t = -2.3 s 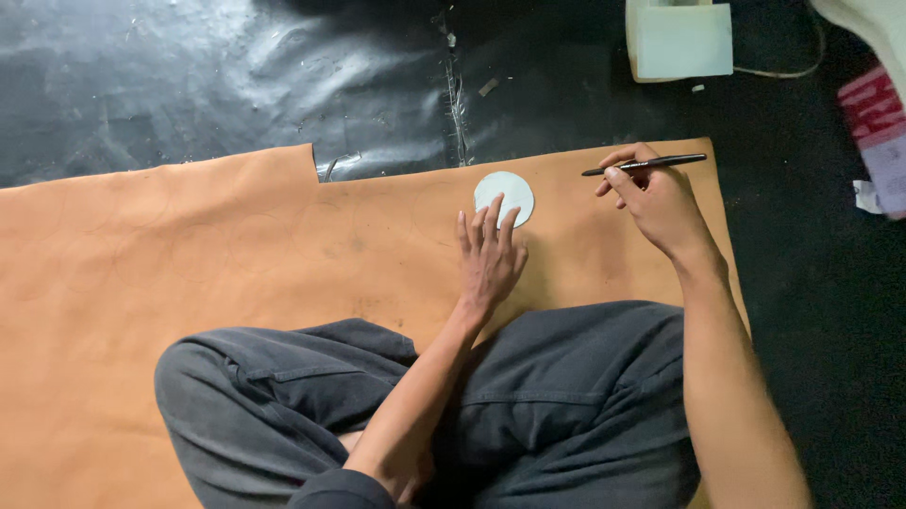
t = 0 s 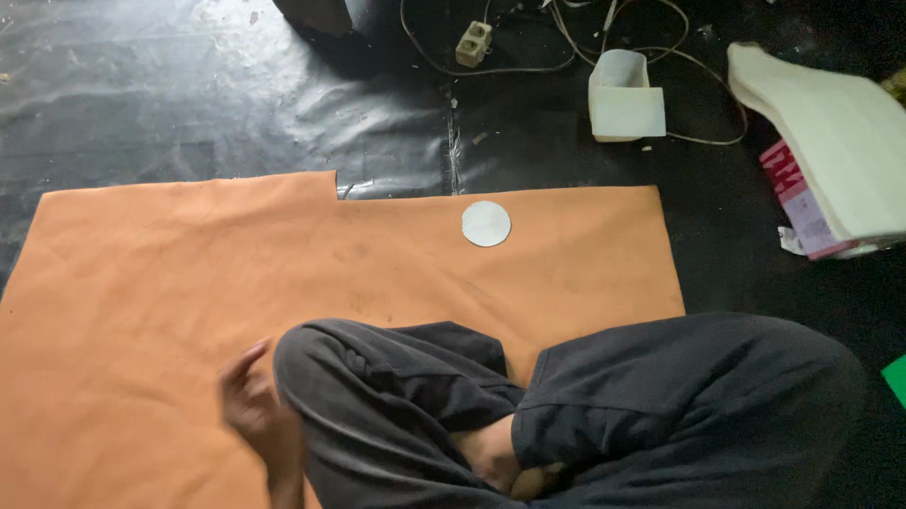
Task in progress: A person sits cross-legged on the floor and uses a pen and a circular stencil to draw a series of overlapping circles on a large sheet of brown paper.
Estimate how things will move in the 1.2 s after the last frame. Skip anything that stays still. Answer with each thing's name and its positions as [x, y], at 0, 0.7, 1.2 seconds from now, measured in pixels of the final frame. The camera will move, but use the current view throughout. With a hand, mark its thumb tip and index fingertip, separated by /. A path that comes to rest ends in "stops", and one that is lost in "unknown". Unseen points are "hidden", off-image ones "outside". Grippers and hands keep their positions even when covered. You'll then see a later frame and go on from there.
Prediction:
left hand: [257, 387]/[260, 360] [522, 256]/[508, 226] [517, 262]/[498, 226]
right hand: outside [497, 198]/[492, 194] [483, 200]/[480, 197]

